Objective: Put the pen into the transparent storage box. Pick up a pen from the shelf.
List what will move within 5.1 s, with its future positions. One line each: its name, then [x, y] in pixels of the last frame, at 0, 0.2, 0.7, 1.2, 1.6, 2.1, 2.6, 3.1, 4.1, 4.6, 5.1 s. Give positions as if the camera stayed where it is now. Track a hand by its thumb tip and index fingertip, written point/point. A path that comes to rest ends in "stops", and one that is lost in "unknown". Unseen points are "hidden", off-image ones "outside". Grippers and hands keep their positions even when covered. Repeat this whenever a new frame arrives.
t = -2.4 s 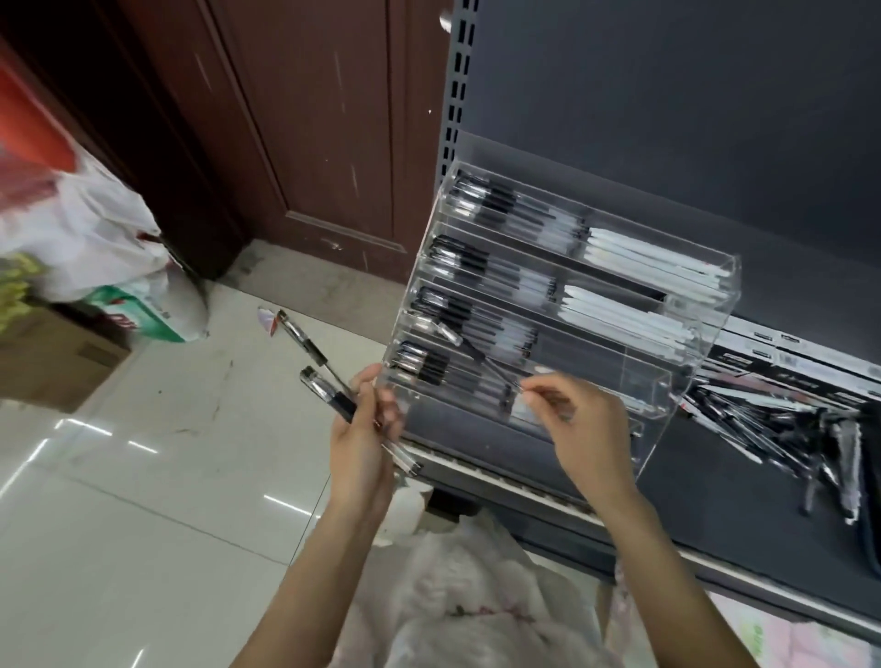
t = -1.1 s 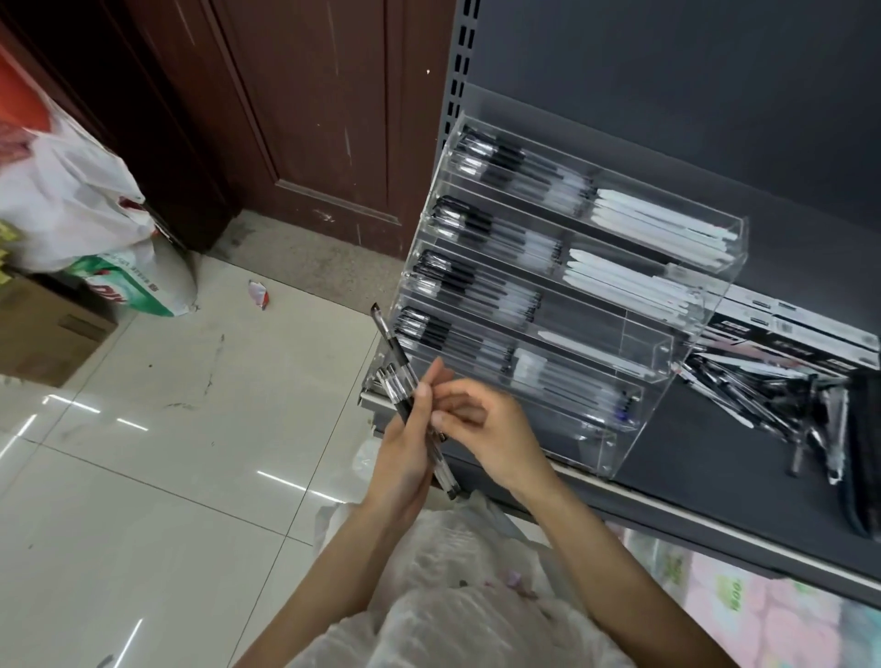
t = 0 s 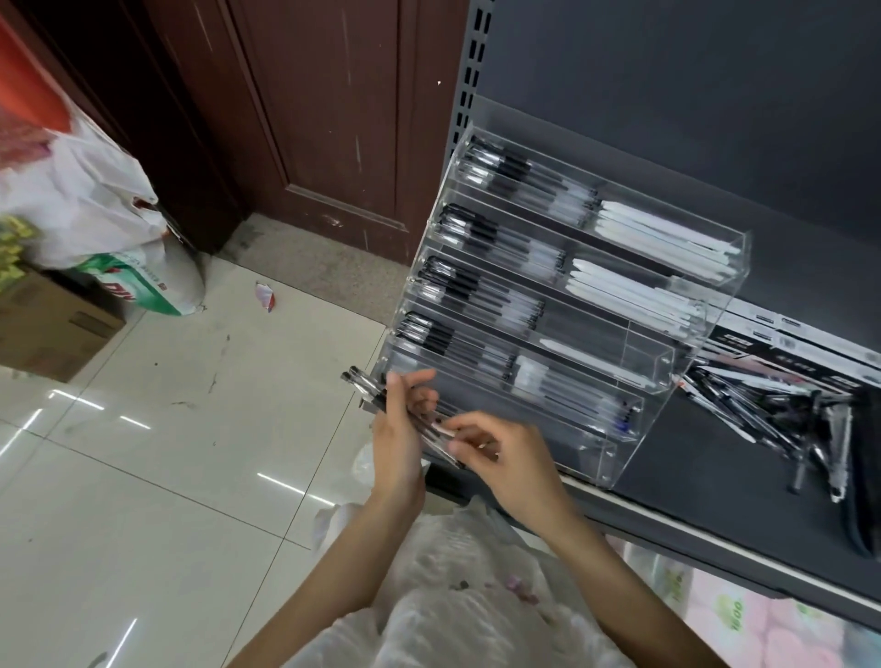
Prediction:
black gel pen: [413, 410] [474, 393] [433, 398] hidden hidden hidden hidden hidden hidden hidden hidden
black gel pen: [399, 417] [423, 420] [353, 429] [444, 394] [513, 405] [454, 395] hidden hidden hidden hidden hidden
black gel pen: hidden hidden hidden hidden hidden hidden hidden hidden hidden [772, 433] [856, 486]
white pen: hidden hidden hidden hidden hidden hidden hidden hidden [743, 412] [779, 438] [844, 506]
left hand: [391, 371]/[438, 374] [401, 370]/[447, 374] [359, 387]/[393, 394] [447, 351]/[477, 383] [440, 411]/[432, 395] [431, 415]/[421, 397] [430, 418]/[421, 389] [712, 466]/[716, 458] [703, 407]/[718, 391] [777, 447]/[778, 462] [868, 507]/outside
right hand: [446, 443]/[440, 428] [509, 427]/[503, 417] [471, 435]/[469, 425] [482, 423]/[477, 412] [559, 423]/[552, 417] [505, 421]/[496, 406] [477, 401]/[474, 393] [735, 511]/[729, 490] [789, 475]/[798, 439] [847, 470]/[853, 443] outside

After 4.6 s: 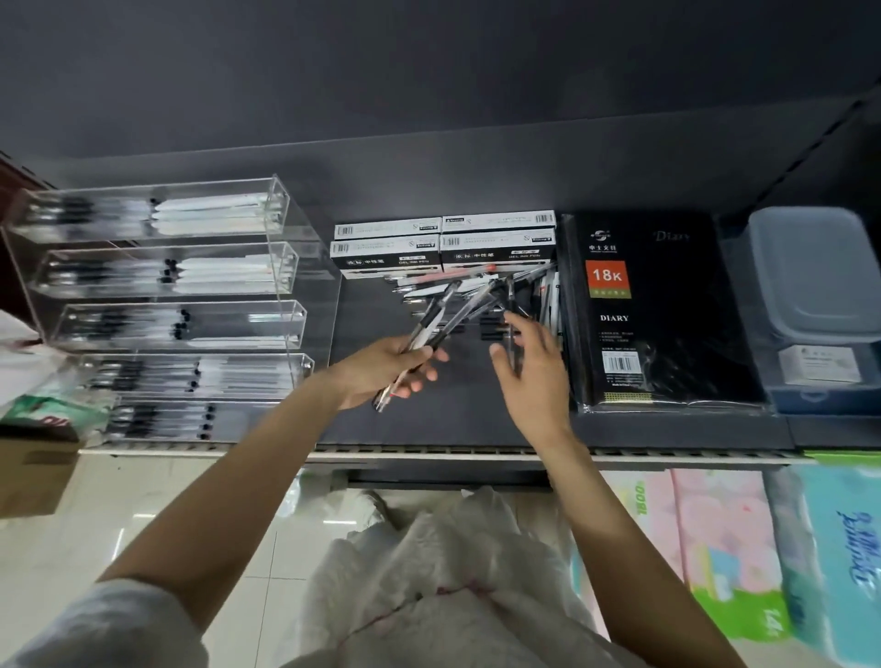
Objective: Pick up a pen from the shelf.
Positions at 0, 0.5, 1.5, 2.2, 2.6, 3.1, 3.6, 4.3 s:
black gel pen: [424, 337] [465, 360] [481, 385] [521, 385] [502, 391] [484, 411] [483, 396] [469, 324]
black gel pen: hidden hidden hidden [482, 386] [482, 397] [469, 407] [472, 386] [458, 330]
black gel pen: hidden hidden hidden [455, 387] [459, 396] [458, 406] [465, 384] [449, 336]
white pen: [434, 339] [459, 384] [468, 383] [466, 391] [472, 398] [468, 404] [469, 395] [444, 349]
left hand: [431, 348]/[444, 361] [479, 376]/[505, 377] [487, 388]/[516, 386] [487, 381]/[517, 374] [492, 388]/[521, 381] [491, 407]/[522, 397] [473, 418]/[506, 405] [456, 328]/[473, 308]
right hand: [495, 343]/[505, 313] [499, 313]/[516, 274] [489, 306]/[485, 295] [540, 304]/[533, 310] [503, 324]/[507, 333] [473, 342]/[459, 327] [512, 307]/[506, 301] [498, 365]/[500, 352]

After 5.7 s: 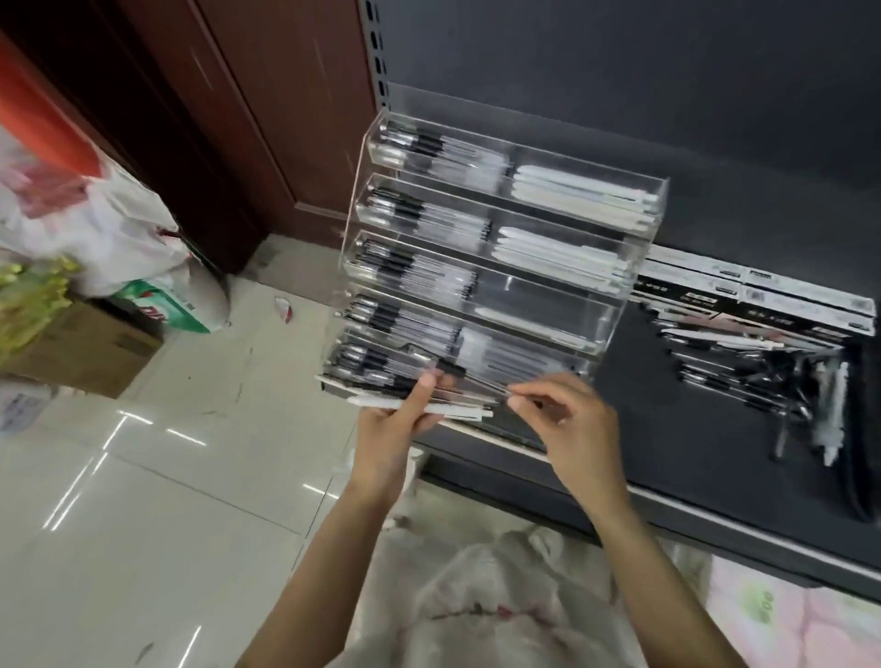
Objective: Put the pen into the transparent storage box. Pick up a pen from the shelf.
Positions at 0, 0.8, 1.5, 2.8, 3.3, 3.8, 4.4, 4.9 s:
black gel pen: [461, 375] [404, 315] hidden hidden hidden hidden hidden hidden
black gel pen: [413, 390] [278, 332] [383, 314] hidden hidden hidden hidden hidden
black gel pen: [402, 394] [267, 336] [316, 334] [400, 326] hidden hidden hidden hidden
white pen: [417, 408] [278, 352] [323, 350] [320, 357] [360, 344] [530, 310] [532, 318] [532, 310]
left hand: [428, 376]/[440, 374] [279, 319]/[296, 321] [331, 319]/[347, 320] [330, 330]/[334, 338] [383, 322]/[384, 339] [480, 318]/[496, 288] [503, 325]/[523, 288] [691, 441]/[706, 435]
right hand: [511, 398]/[508, 394] [443, 324]/[442, 328] [416, 334]/[412, 325] [426, 343]/[421, 336] [383, 377]/[387, 365] [578, 330]/[572, 322] [589, 355]/[574, 310] [751, 485]/[747, 453]

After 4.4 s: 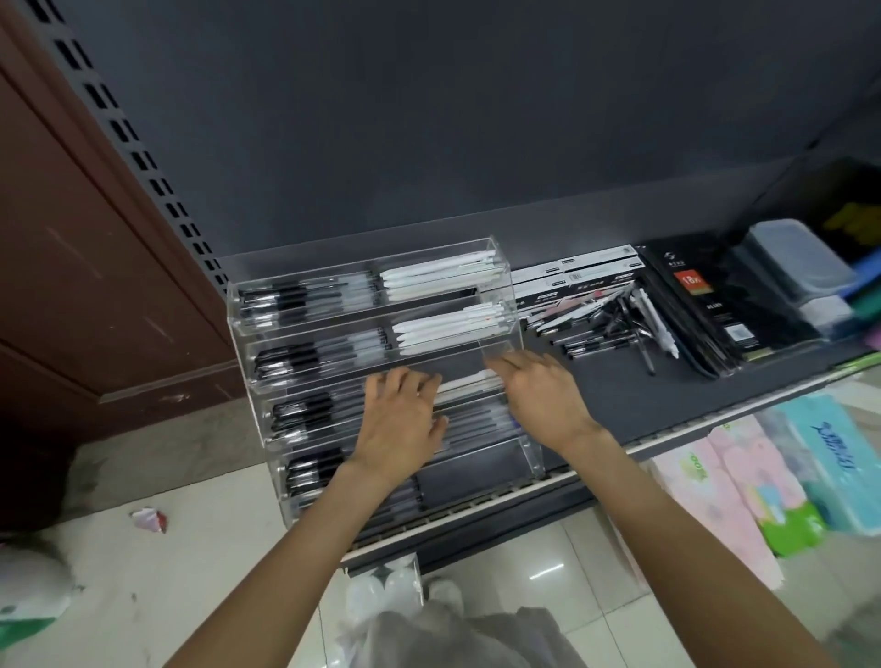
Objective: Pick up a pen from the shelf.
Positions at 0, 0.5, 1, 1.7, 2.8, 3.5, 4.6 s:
white pen: hidden hidden hidden [579, 310] [672, 313] [676, 346] [657, 325]
red gel pen: hidden hidden hidden hidden [679, 304] [680, 332] [667, 302]
black gel pen: hidden hidden hidden hidden [690, 338] [700, 352] [660, 310]
black gel pen: hidden hidden hidden hidden [685, 341] [692, 356] [658, 314]
black gel pen: hidden hidden hidden hidden [661, 309] [667, 328] [636, 312]
left hand: [448, 406]/[441, 365] [639, 411]/[641, 400] [586, 334]/[570, 301] [574, 336]/[553, 312] [700, 323]/[704, 324] [706, 349]/[711, 344] [672, 312]/[676, 301]
right hand: [522, 386]/[488, 359] [669, 406]/[653, 388] [692, 381]/[674, 357] [628, 391]/[617, 361] [676, 299]/[661, 304] [671, 303]/[659, 294] [693, 343]/[703, 343]

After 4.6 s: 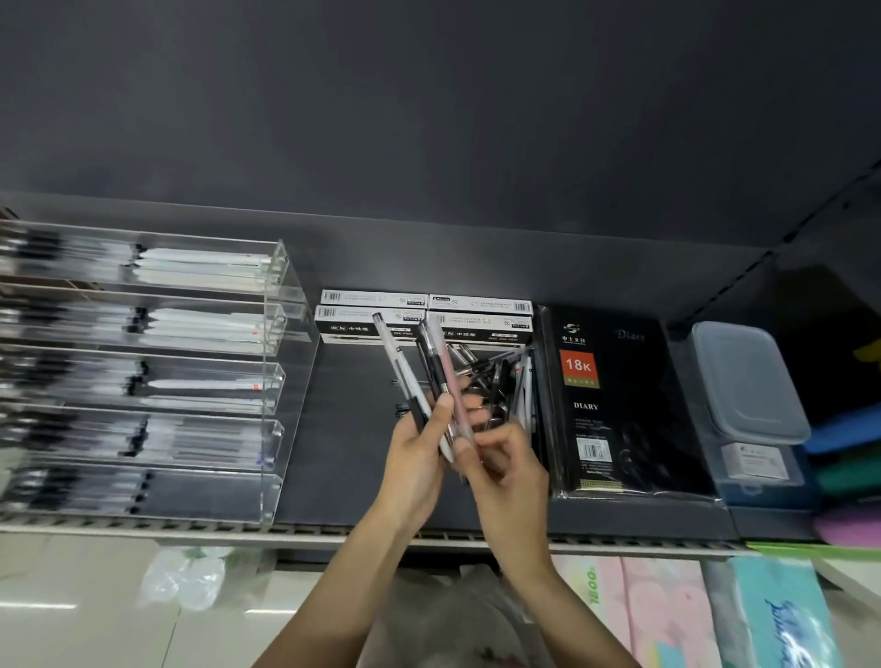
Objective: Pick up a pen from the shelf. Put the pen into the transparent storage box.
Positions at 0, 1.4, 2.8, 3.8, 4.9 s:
white pen: [424, 402] [412, 404] [472, 335] [381, 466] [222, 372]
red gel pen: [449, 379] [440, 386] [443, 460] [369, 470] [50, 443]
black gel pen: [438, 386] [436, 403] [433, 458] [350, 480] [32, 450]
black gel pen: [432, 390] [429, 409] [425, 458] [341, 485] [18, 456]
black gel pen: [403, 379] [422, 412] [417, 462] [332, 491] [8, 461]
left hand: [448, 393]/[468, 382] [440, 400]/[460, 381] [440, 450]/[456, 435] [369, 475]/[382, 468] [45, 449]/[59, 433]
right hand: [457, 441]/[470, 446] [475, 432]/[474, 421] [500, 309]/[508, 319] [399, 502]/[403, 497] [272, 381]/[256, 379]

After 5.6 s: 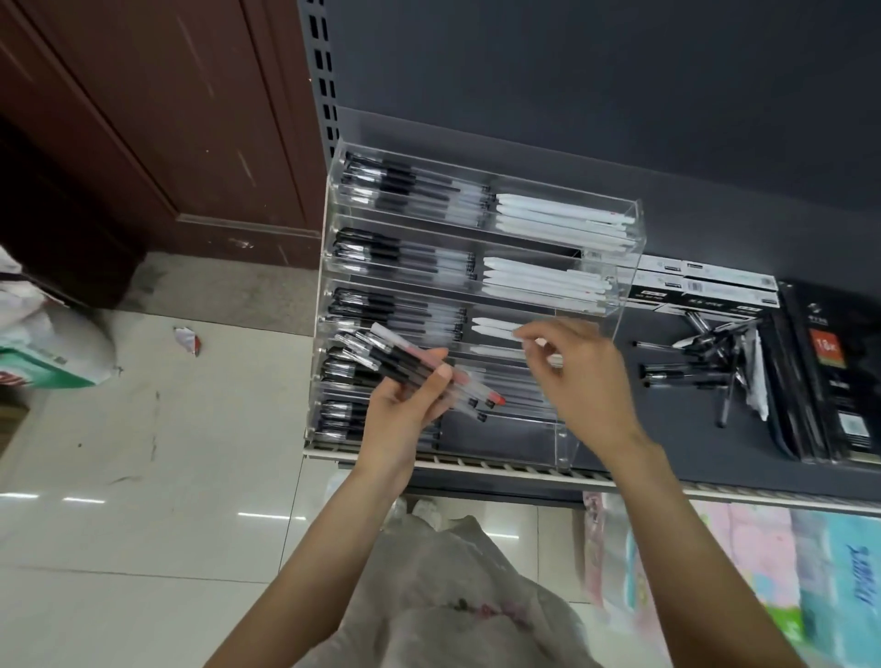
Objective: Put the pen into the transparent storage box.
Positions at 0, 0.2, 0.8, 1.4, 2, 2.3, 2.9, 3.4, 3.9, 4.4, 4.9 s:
red gel pen: [438, 365] [446, 364] [507, 382] [515, 391] stops
black gel pen: [424, 373] [438, 378] [392, 397] [413, 412] [513, 445] [493, 451] hidden hidden hidden hidden hidden
black gel pen: [414, 377] [431, 382] [382, 400] [403, 417] [317, 441] [338, 450] [414, 443] [490, 444] [490, 446] hidden hidden
black gel pen: [406, 383] [424, 389] [375, 409] [396, 424] [320, 452] [341, 463] [416, 460] [378, 461] [378, 472] [485, 437] [500, 437]
left hand: [444, 367]/[447, 351] [463, 377]/[468, 359] [408, 396]/[413, 383] [432, 411]/[436, 393] [348, 428]/[352, 413] [367, 437]/[373, 424] [449, 448]/[451, 426] [409, 446]/[403, 433] [410, 459]/[404, 447] [477, 443]/[467, 433] [464, 467]/[457, 454]
right hand: [528, 344]/[518, 337] [470, 399]/[472, 384] [547, 398]/[533, 392] [472, 427]/[470, 406] [555, 456]/[551, 452] [556, 449]/[535, 457] [447, 479]/[446, 465] [563, 455]/[546, 457] [546, 438]/[521, 432] [527, 463]/[525, 452] [579, 460]/[556, 462]

